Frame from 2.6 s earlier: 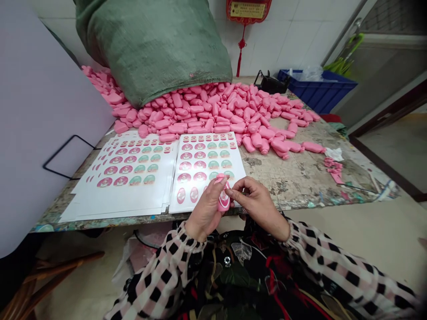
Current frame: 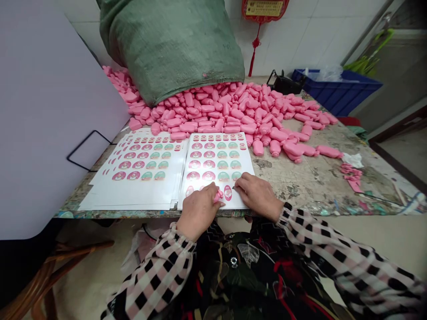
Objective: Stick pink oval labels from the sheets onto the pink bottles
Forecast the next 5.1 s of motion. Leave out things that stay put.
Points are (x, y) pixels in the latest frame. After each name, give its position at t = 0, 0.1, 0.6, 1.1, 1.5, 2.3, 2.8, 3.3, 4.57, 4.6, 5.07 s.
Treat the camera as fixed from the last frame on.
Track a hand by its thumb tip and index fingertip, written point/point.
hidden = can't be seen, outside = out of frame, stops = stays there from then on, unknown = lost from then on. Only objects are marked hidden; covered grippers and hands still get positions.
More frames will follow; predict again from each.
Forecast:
pink plastic bottle: (218, 196) (218, 195) (218, 195) (218, 196) (218, 195) (219, 194) (219, 195) (216, 197) (225, 195) (222, 195) (176, 239)
pink oval label: (228, 193) (228, 193) (228, 193) (228, 193) (228, 193) (227, 193) (229, 189) (229, 190) (226, 198) (222, 197) (171, 239)
small metal blade: (234, 188) (234, 187) (235, 186) (235, 194) (234, 194) (232, 187) hidden hidden (238, 189) (242, 187) (261, 165)
left hand: (223, 203)/(221, 194) (223, 203)/(222, 192) (223, 203)/(222, 192) (221, 204)/(220, 192) (222, 204)/(220, 192) (223, 204)/(224, 185) (224, 205)/(226, 184) (210, 177)/(225, 178) (230, 188)/(229, 183) (228, 188)/(227, 183) (187, 228)/(181, 223)
right hand: (237, 187)/(238, 189) (237, 187)/(238, 189) (237, 187)/(237, 188) (238, 194)/(237, 196) (237, 196)/(237, 197) (235, 189)/(235, 191) (234, 187)/(238, 190) (237, 187)/(241, 190) (240, 192)/(239, 190) (242, 190)/(241, 188) (258, 167)/(261, 168)

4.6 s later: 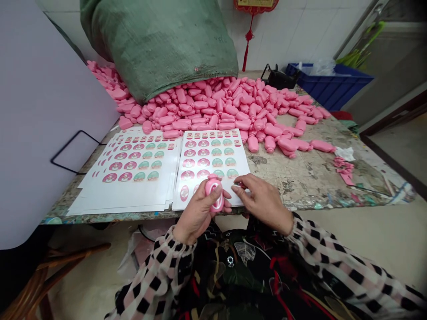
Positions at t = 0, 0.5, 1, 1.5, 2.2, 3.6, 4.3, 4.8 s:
pink plastic bottle: (215, 195) (169, 242) hidden hidden hidden hidden hidden hidden
pink plastic bottle: (253, 143) (253, 143) (253, 140) (209, 201) (198, 194) stops
pink oval label: (216, 196) (166, 241) hidden hidden hidden hidden hidden hidden
small metal blade: (237, 185) (256, 162) hidden hidden (216, 185) (216, 194) (217, 195) (216, 185)
left hand: (222, 187)/(221, 181) (181, 229)/(176, 224) unknown
right hand: (236, 188)/(236, 186) (253, 164)/(256, 165) (252, 143)/(258, 139) (214, 211)/(212, 189) (218, 185)/(220, 185) (222, 196)/(220, 197) (221, 197)/(218, 198) (218, 186)/(218, 188)

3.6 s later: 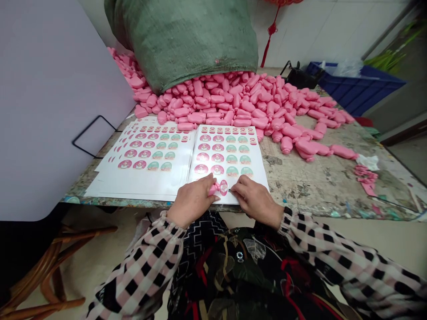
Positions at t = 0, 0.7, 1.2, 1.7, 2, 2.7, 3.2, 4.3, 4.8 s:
pink plastic bottle: (213, 188) (214, 188) (213, 189) (213, 189) (213, 188) (214, 190) (216, 192) (235, 195) (216, 212)
pink oval label: (223, 188) (223, 188) (223, 188) (223, 188) (224, 187) (226, 187) (235, 185) (232, 196) (208, 215)
small metal blade: (230, 190) (231, 191) (230, 181) (231, 185) hidden hidden hidden hidden (271, 174)
left hand: (218, 197)/(217, 180) (217, 197)/(220, 179) (218, 198)/(220, 179) (217, 197)/(219, 177) (217, 197)/(220, 177) (217, 199)/(221, 178) (209, 172)/(223, 173) (241, 186)/(239, 176) (222, 208)/(219, 203)
right hand: (236, 193)/(234, 194) (235, 194)/(232, 194) (233, 183)/(232, 184) (234, 185)/(233, 186) (230, 184)/(234, 187) (233, 184)/(238, 189) (242, 183)/(247, 186) (240, 192)/(242, 196) (268, 176)/(270, 175)

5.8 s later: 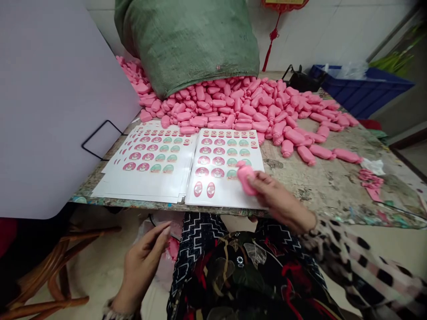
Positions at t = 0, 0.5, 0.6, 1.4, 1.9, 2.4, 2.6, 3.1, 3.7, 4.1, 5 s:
pink plastic bottle: (247, 179) (181, 203) (190, 200) (201, 195) (200, 195) (201, 195) (201, 196) (200, 196) (199, 195) (199, 195) (219, 200)
pink oval label: (211, 189) (211, 189) (211, 189) (211, 189) (211, 189) (211, 189) (211, 189) (211, 189) (211, 191) (212, 187) (220, 199)
small metal blade: hidden hidden (222, 186) (218, 184) (218, 188) (217, 196) (218, 194) (217, 182) hidden hidden hidden
left hand: (168, 232)/(169, 225) (199, 201)/(196, 196) (199, 200)/(198, 194) (205, 200)/(207, 185) (205, 201)/(208, 185) (206, 200)/(207, 184) (206, 201)/(208, 184) (207, 201)/(208, 185) (207, 200)/(209, 183) (207, 201)/(209, 183) (211, 176)/(233, 183)
right hand: (251, 177)/(248, 179) (218, 205)/(215, 199) (226, 188)/(223, 188) (221, 184)/(223, 186) (221, 189)/(221, 190) (219, 198)/(217, 198) (220, 194)/(220, 196) (219, 183)/(219, 184) (217, 188)/(221, 189) (217, 185)/(222, 188) (228, 196)/(236, 199)

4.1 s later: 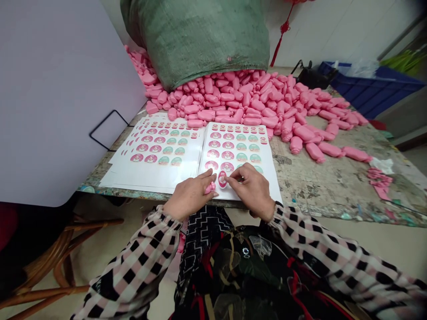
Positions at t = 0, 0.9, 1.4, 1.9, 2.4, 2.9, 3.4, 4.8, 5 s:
pink plastic bottle: (210, 188) (231, 190) (232, 191) (234, 190) (218, 200) hidden hidden hidden hidden
pink plastic bottle: (315, 153) (315, 153) (315, 153) (315, 153) (315, 153) (315, 149) hidden (211, 207) (211, 207)
pink oval label: (223, 180) (235, 191) (234, 193) (235, 194) (217, 201) hidden hidden hidden hidden
small metal blade: hidden hidden hidden (258, 189) (279, 180) hidden hidden (214, 177) (214, 180)
left hand: (217, 193)/(218, 176) (224, 168)/(245, 176) (224, 168)/(245, 176) (249, 184)/(240, 178) (227, 189)/(227, 188) unknown
right hand: (228, 178)/(233, 182) (243, 188)/(250, 191) (242, 190)/(246, 193) (245, 192)/(244, 194) (275, 181)/(275, 179) (312, 152)/(317, 151) unknown

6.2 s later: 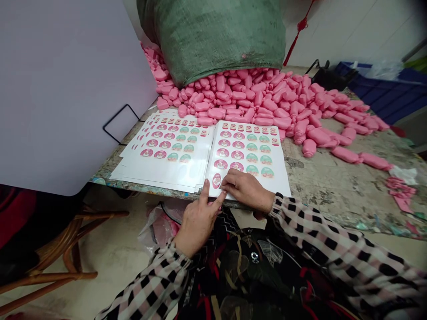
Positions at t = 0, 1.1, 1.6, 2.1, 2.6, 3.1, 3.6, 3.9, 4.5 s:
pink plastic bottle: hidden hidden hidden hidden hidden (207, 212) (243, 197) (244, 198) (250, 196)
pink oval label: (217, 180) (217, 180) (217, 180) (216, 182) (216, 178) (234, 175) (241, 194) (238, 197) (241, 198)
left hand: (215, 209)/(224, 192) (216, 208)/(225, 191) (216, 207)/(225, 191) (216, 206)/(227, 188) (216, 207)/(225, 190) (216, 206)/(212, 189) (227, 172)/(246, 179) (228, 173)/(247, 179) (253, 190)/(245, 182)
right hand: (223, 186)/(224, 189) (225, 177)/(226, 178) (225, 178)/(228, 180) (222, 179)/(227, 181) (221, 173)/(226, 173) (241, 174)/(244, 176) (251, 193)/(253, 196) (249, 197)/(250, 198) (251, 198)/(251, 199)

